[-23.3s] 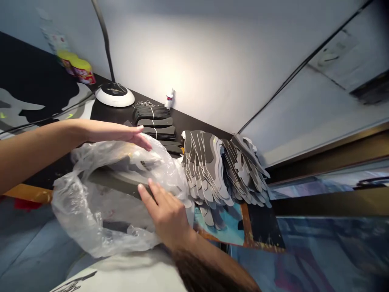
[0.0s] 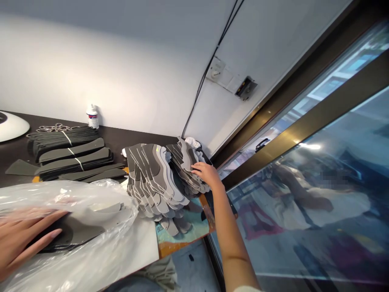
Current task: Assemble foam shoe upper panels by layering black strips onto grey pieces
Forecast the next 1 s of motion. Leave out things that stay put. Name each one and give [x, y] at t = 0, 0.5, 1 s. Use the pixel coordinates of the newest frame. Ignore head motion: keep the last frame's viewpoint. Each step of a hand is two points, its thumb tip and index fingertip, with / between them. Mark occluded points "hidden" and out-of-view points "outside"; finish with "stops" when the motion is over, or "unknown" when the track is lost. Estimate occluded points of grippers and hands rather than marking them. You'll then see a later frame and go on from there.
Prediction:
grey foam shoe upper panel: [188, 155] [190, 155] [143, 179]
right hand: [193, 171]/[190, 167] [197, 163]/[194, 165] [123, 208]/[119, 206]

